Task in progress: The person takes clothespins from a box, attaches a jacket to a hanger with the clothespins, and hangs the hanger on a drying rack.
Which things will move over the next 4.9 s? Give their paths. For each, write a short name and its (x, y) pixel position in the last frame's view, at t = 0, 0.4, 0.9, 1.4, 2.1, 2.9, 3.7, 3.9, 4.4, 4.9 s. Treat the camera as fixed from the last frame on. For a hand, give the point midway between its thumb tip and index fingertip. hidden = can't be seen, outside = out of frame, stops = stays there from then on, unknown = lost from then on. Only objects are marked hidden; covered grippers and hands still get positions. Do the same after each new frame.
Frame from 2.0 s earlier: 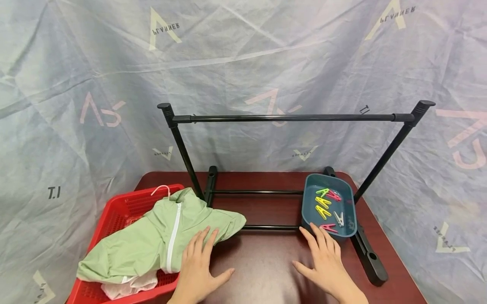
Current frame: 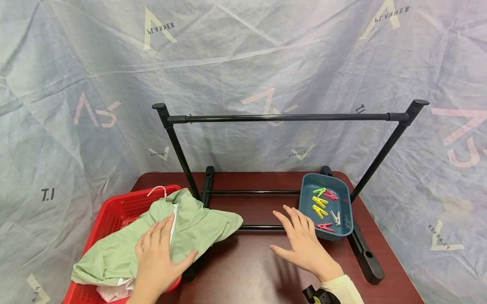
left hand: (185, 234) (178, 233) (166, 232) (156, 230) (146, 231) (140, 230) (134, 233) (133, 233) (133, 236) (133, 239)
right hand: (273, 230) (268, 230) (264, 230) (259, 231) (249, 232) (245, 230) (239, 228) (238, 228) (234, 227) (229, 226)

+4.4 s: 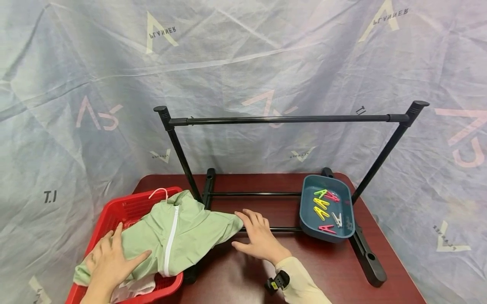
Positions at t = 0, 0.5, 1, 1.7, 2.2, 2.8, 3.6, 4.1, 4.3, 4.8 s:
right hand: (235, 228) (230, 228) (225, 228) (220, 231) (218, 228) stops

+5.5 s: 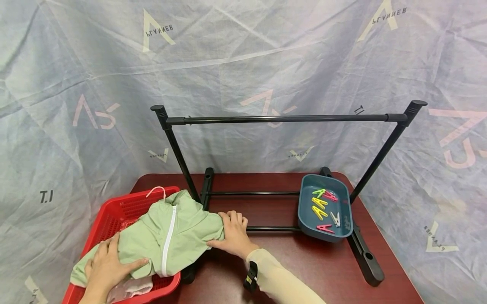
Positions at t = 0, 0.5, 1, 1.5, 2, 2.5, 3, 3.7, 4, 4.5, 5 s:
pink clothes hanger: (164, 196) (162, 195) (160, 193) (157, 193) (154, 194) (151, 196) (149, 200) (147, 204) stops
left hand: (131, 246) (130, 245) (129, 245) (128, 245) (129, 246) (128, 251) (127, 255) (125, 259) stops

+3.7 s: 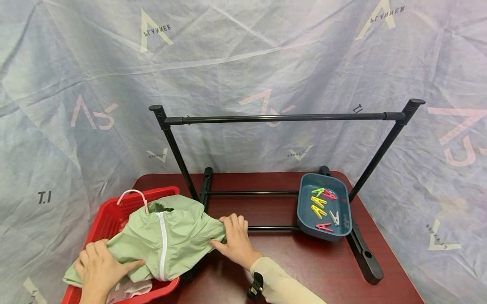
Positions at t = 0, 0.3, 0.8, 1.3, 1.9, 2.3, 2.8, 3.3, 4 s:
left hand: (125, 259) (123, 260) (123, 262) (124, 259) (112, 248) (108, 249) (107, 250) (106, 247) (98, 247)

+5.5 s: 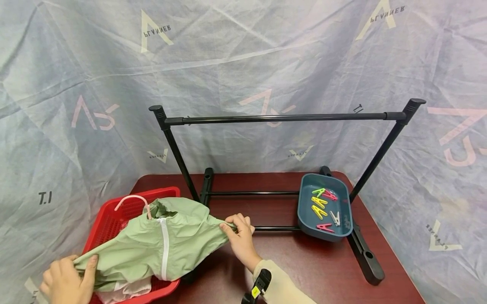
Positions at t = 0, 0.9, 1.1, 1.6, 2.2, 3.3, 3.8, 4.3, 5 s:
pink clothes hanger: (148, 208) (152, 207) (151, 207) (152, 206) (154, 205) stops
left hand: (81, 258) (88, 257) (94, 264) (105, 264) (98, 261) (93, 260) stops

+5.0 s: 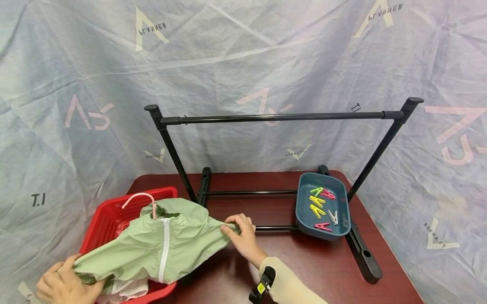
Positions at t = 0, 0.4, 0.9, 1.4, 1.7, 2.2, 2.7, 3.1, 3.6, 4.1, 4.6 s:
right hand: (223, 226) (225, 224) (229, 225) (233, 226) (237, 225) (246, 222) (252, 219) (257, 219) (263, 217) (268, 215) (276, 212)

